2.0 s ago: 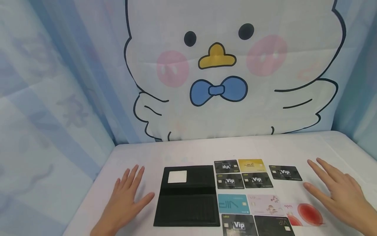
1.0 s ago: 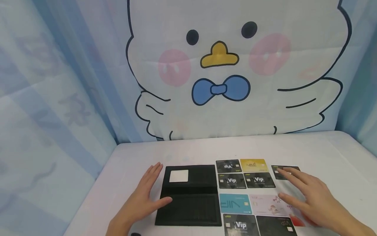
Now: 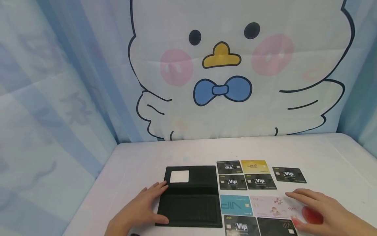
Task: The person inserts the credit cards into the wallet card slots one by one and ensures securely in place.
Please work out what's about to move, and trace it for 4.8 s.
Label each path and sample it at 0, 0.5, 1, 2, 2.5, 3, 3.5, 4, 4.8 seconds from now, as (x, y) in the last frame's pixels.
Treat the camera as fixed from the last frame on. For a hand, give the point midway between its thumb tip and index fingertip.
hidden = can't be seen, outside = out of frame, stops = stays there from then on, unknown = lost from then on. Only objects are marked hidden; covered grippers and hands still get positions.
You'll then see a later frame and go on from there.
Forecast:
white card with red circles: (308, 216) (308, 216) (308, 216) (308, 216) (308, 216) (310, 218) (311, 219) (312, 218) (290, 202)
right hand: (288, 206) (308, 215) (316, 216) (317, 216) (318, 217) (320, 217) (316, 217) (318, 216) (298, 199)

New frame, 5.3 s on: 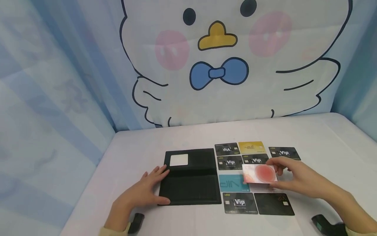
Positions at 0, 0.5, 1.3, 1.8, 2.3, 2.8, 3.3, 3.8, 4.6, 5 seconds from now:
white card with red circles: (260, 174) (230, 179) (226, 185) (223, 186) (222, 187) (216, 188) stops
right hand: (265, 175) (238, 179) (231, 184) (227, 186) (231, 187) (219, 187) (215, 188) (217, 187) (251, 174) (264, 178)

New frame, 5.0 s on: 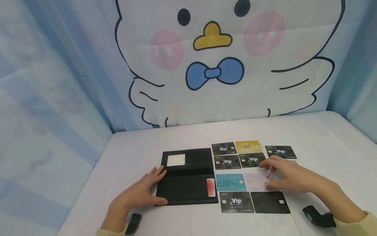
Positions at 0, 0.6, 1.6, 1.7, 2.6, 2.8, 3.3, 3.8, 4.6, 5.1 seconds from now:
pale pink floral card: (259, 182) (261, 183) (260, 179) (260, 178) (228, 178) (220, 180) (217, 185) (216, 185) (210, 187) (207, 187)
right hand: (260, 177) (268, 180) (266, 177) (265, 176) (235, 176) (228, 178) (224, 183) (222, 182) (215, 187) (209, 187)

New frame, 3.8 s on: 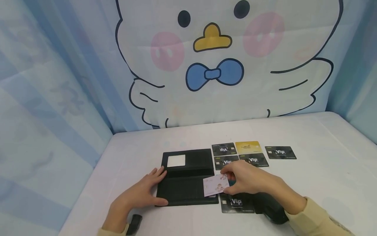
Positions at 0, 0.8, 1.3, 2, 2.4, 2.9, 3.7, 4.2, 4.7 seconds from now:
pale pink floral card: (216, 185) (211, 187) (206, 187) (205, 187) (207, 190) stops
right hand: (222, 182) (216, 187) (210, 187) (210, 187) (223, 181) (236, 182) stops

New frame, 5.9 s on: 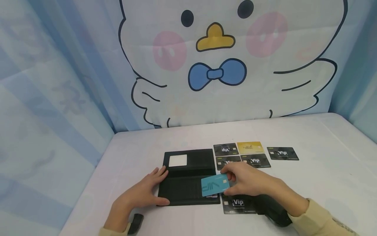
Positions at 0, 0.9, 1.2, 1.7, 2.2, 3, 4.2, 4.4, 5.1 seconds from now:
teal VIP card: (216, 185) (215, 184) (214, 183) (214, 182) (212, 186) (206, 187) stops
right hand: (222, 183) (221, 181) (219, 180) (219, 178) (216, 186) (208, 186) (220, 185) (232, 193) (241, 196)

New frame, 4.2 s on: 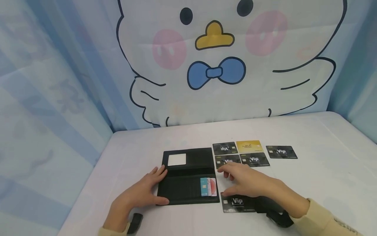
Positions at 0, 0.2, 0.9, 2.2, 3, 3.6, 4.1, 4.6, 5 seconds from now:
dark gray VIP card: (238, 203) (238, 202) (235, 196) (233, 188) (211, 184) (208, 185) (205, 186) stops
right hand: (219, 184) (231, 192) (240, 195) (237, 186) (216, 182) (213, 183) (208, 185) (214, 186) (214, 185)

